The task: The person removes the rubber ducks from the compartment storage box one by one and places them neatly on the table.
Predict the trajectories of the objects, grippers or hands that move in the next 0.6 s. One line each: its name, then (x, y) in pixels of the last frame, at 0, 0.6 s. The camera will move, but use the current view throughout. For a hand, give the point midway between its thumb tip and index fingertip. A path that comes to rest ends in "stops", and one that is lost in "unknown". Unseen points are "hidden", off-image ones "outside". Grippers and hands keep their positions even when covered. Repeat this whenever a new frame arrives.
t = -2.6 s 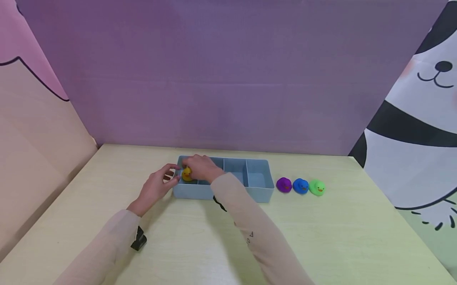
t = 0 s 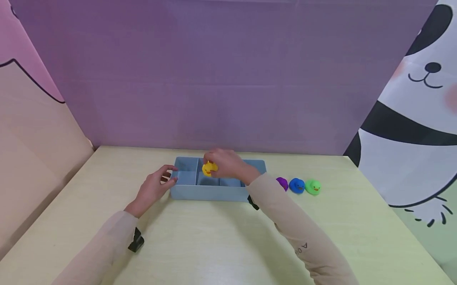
yellow rubber duck: (209, 169) (224, 168)
right hand: (218, 169) (233, 168)

